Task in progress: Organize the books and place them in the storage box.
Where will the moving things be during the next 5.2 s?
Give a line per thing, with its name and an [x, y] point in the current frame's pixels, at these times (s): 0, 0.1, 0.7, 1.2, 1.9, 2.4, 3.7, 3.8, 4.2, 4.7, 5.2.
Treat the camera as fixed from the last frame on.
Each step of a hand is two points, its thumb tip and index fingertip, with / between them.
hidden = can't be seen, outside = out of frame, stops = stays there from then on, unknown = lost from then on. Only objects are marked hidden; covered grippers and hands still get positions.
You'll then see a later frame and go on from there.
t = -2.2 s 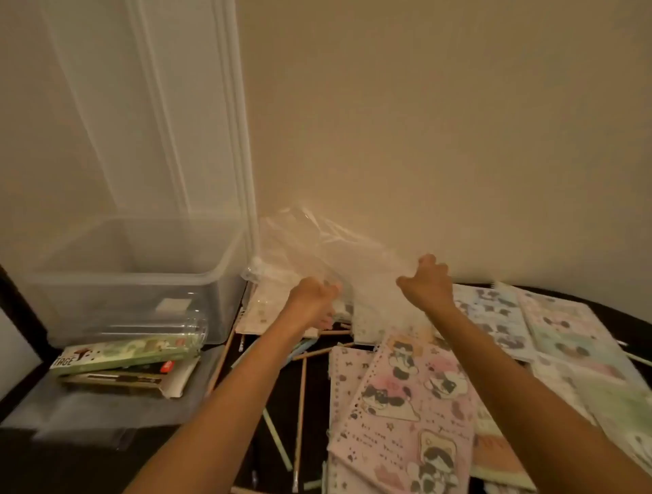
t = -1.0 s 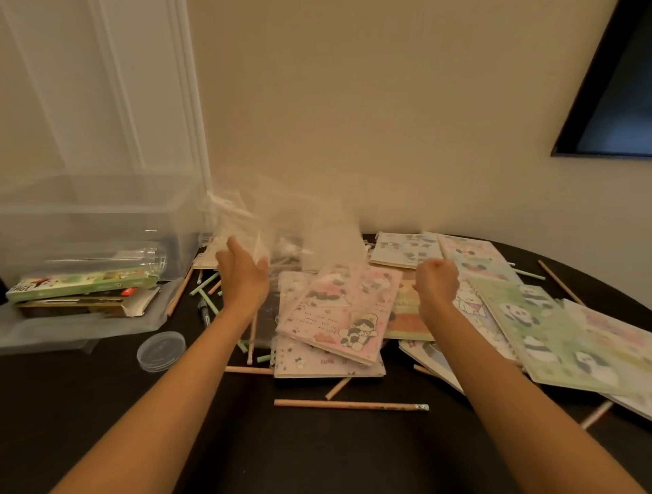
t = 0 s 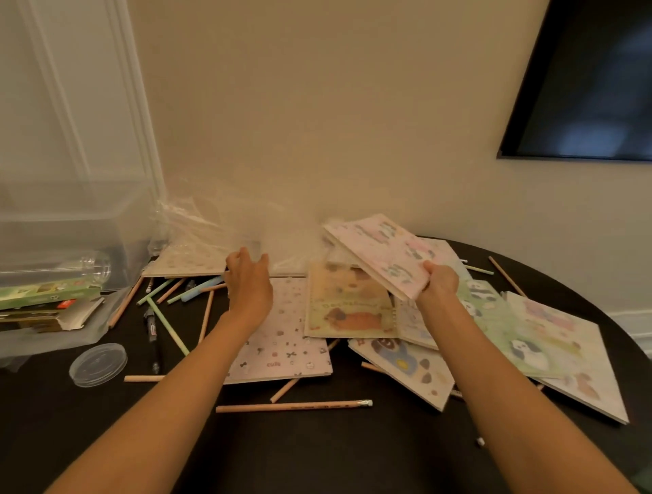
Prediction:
clear plastic bag: [285, 260] [290, 263] [287, 274] [287, 274] [300, 270] [310, 280] [281, 289] [279, 295] [277, 314] [265, 310] [265, 310]
pink cat notebook: [382, 254] [374, 259] [358, 249] [376, 272] [362, 279] [334, 276] [278, 272] [271, 278] [264, 287] [245, 292] [245, 292]
blue dog notebook: [438, 251] [438, 251] [438, 251] [438, 251] [438, 251] [438, 251] [438, 251] [438, 251] [438, 251] [438, 251] [365, 248]
left hand: [251, 277]/[263, 253] [273, 284]/[274, 260] [307, 265]/[299, 247] [283, 282]/[284, 251] [275, 266]/[280, 275] [313, 279]/[313, 290] [271, 333]/[266, 294] [264, 335]/[258, 300] [245, 324]/[220, 287] [327, 247]/[334, 247] [333, 254]/[323, 246]
right hand: [415, 267]/[414, 261] [411, 267]/[415, 260] [383, 272]/[380, 262] [416, 290]/[416, 283] [409, 288]/[408, 279] [363, 292]/[359, 276] [278, 308]/[282, 288] [280, 314]/[276, 300] [309, 323]/[306, 327] [399, 260]/[394, 259] [384, 256]/[392, 256]

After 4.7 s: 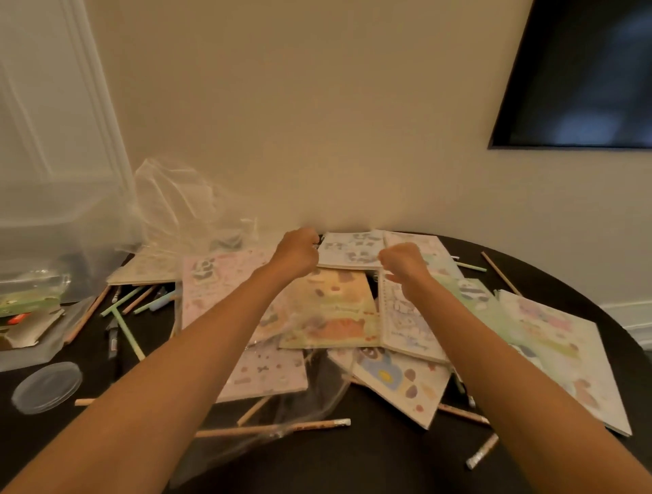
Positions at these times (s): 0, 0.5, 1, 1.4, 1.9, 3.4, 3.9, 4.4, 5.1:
clear plastic bag: [260, 321] [260, 321] [260, 321] [260, 321] [260, 321] [259, 284] [256, 299] [254, 304] [271, 329]
blue dog notebook: [351, 250] [351, 249] [349, 207] [306, 231] [284, 288] [341, 308] [300, 297] [265, 281] [268, 286]
left hand: [305, 247]/[314, 247] [317, 254]/[307, 245] [319, 239]/[298, 237] [277, 257]/[266, 244] [203, 282]/[214, 281] [221, 313]/[238, 302] [241, 321]/[246, 327] [287, 289]/[296, 272] [303, 331]/[308, 330]
right hand: [383, 260]/[378, 258] [371, 255]/[380, 254] [378, 228]/[375, 212] [326, 262]/[330, 246] [342, 296]/[336, 294] [396, 343]/[401, 311] [307, 346]/[319, 322] [286, 338]/[283, 316] [301, 344]/[299, 349]

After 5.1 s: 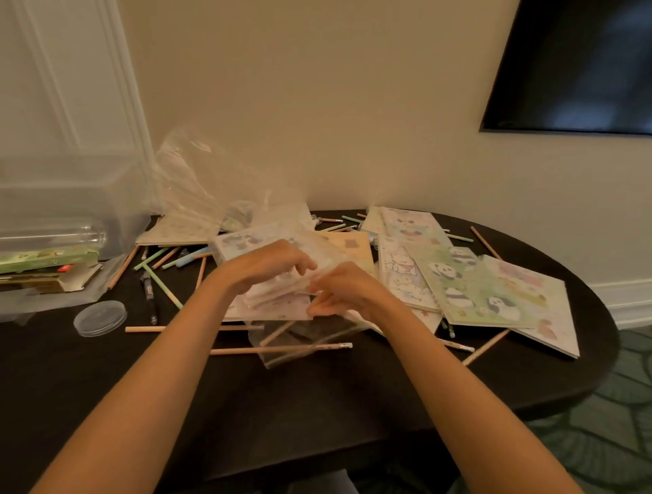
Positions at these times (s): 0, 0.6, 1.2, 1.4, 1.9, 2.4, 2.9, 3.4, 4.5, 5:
clear plastic bag: [285, 275] [286, 276] [286, 276] [286, 276] [286, 276] [286, 276] [276, 256] [275, 259] [263, 255] [269, 265]
blue dog notebook: [275, 255] [245, 263] [245, 263] [245, 263] [245, 263] [245, 263] [245, 263] [245, 263] hidden hidden
green panda notebook: [471, 287] [468, 287] [452, 243] [415, 240] [317, 229] [350, 227] [374, 316] [363, 285] [264, 250] [259, 256]
left hand: [314, 269]/[316, 274] [438, 271]/[430, 267] [432, 245]/[428, 232] [380, 227]/[382, 223] [292, 227]/[280, 218] [256, 222]/[278, 221] [270, 266]/[269, 280] [254, 272]/[256, 281] [302, 229]/[308, 228] [309, 244]/[305, 272]
right hand: [311, 285]/[308, 291] [480, 280]/[492, 275] [467, 245]/[466, 253] [433, 240]/[424, 238] [366, 234]/[364, 219] [400, 231]/[401, 214] [412, 284]/[404, 263] [415, 277]/[427, 256] [297, 269]/[300, 257] [298, 272]/[294, 280]

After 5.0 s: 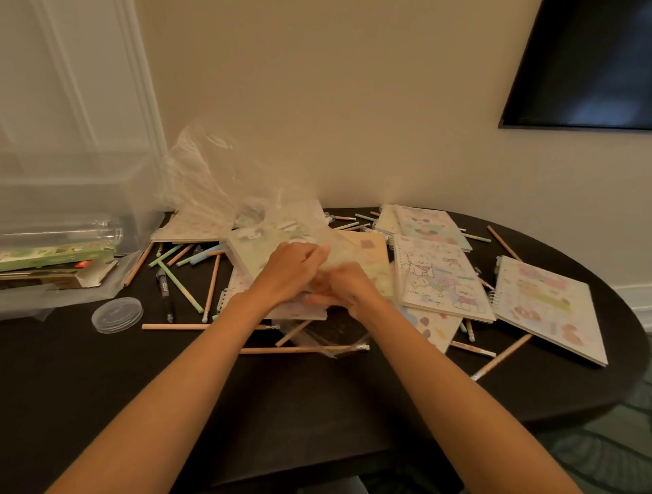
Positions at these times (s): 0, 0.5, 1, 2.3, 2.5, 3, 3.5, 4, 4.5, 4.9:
clear plastic bag: [285, 265] [308, 273] [308, 273] [308, 273] [308, 273] [290, 255] [289, 258] [294, 265] [302, 261] [290, 240]
green panda notebook: [275, 255] [297, 260] [297, 260] [297, 260] [297, 260] [297, 260] [297, 260] [297, 260] hidden hidden
white cartoon doodle notebook: [438, 277] [438, 277] [458, 269] [376, 231] [373, 249] [412, 329] [388, 289] [369, 291] [314, 272] [279, 238]
left hand: [325, 243]/[321, 272] [396, 236]/[401, 244] [403, 255]/[396, 246] [312, 231]/[317, 221] [292, 225]/[298, 232] [293, 290]/[294, 278] [275, 265]/[269, 264] [271, 277]/[277, 286] [288, 255]/[287, 252] [323, 221]/[324, 231]
right hand: [313, 272]/[309, 280] [460, 259]/[458, 260] [460, 269]/[470, 281] [427, 236]/[417, 232] [411, 245]/[408, 233] [433, 298]/[413, 269] [434, 279]/[441, 255] [413, 281]/[432, 262] [331, 291]/[327, 278] [313, 257]/[308, 246]

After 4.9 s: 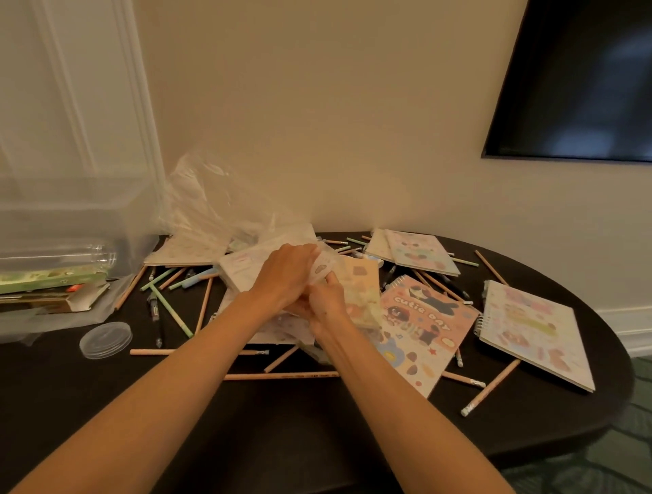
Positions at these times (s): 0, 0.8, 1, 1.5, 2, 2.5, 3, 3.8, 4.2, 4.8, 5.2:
clear plastic bag: [280, 265] [275, 270] [271, 271] [271, 274] [280, 283] [284, 290] [281, 288] [275, 279] [278, 272] [286, 262] [279, 239]
white cartoon doodle notebook: [270, 263] [265, 264] [262, 263] [258, 266] [273, 271] [275, 275] [275, 275] [272, 271] [275, 265] [285, 256] [276, 230]
left hand: [313, 246]/[314, 255] [308, 254]/[312, 257] [310, 251]/[317, 258] [304, 260]/[313, 270] [301, 293]/[310, 270] [294, 315]/[292, 317] [254, 348]/[272, 326] [233, 293]/[234, 303] [232, 288]/[242, 278] [256, 265]/[265, 262] [245, 237]/[259, 235]
right hand: [303, 281]/[299, 270] [307, 282]/[297, 274] [301, 285]/[297, 271] [296, 277]/[300, 293] [349, 290]/[342, 290] [362, 307]/[333, 281] [347, 284]/[343, 289] [337, 267]/[340, 267] [342, 274]/[340, 263] [352, 279]/[345, 262] [359, 250]/[348, 235]

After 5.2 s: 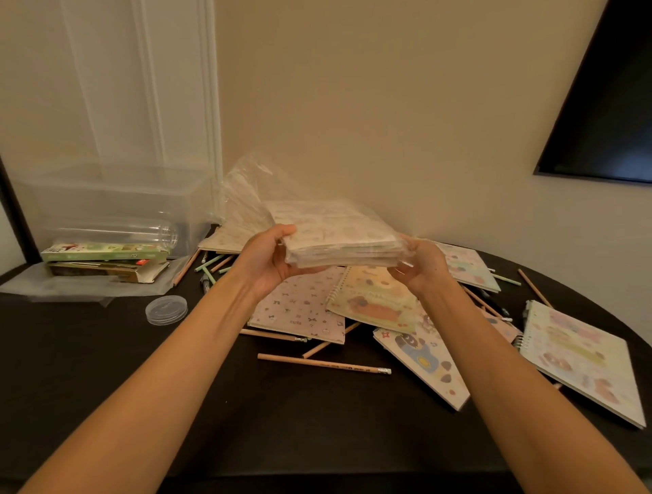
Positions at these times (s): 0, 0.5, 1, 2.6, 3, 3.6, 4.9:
clear plastic bag: [334, 234] [296, 185] [247, 109] [139, 242] [138, 239] [129, 231] [129, 231]
white cartoon doodle notebook: [332, 226] [290, 174] [238, 84] [136, 229] [135, 229] [129, 224] [129, 224]
crumpled clear plastic bag: [255, 188] [255, 188] [255, 188] [255, 188] [255, 188] [255, 188] [279, 196]
left hand: [300, 231]/[313, 231] [268, 181]/[281, 181] [229, 85]/[224, 110] [144, 233]/[161, 216] [141, 231]/[155, 226] [196, 141]/[199, 151] [296, 222]/[300, 229]
right hand: [402, 254]/[394, 238] [363, 167]/[330, 178] [284, 102]/[289, 95] [168, 211]/[169, 214] [182, 207]/[176, 196] [247, 138]/[238, 132] [320, 227]/[315, 225]

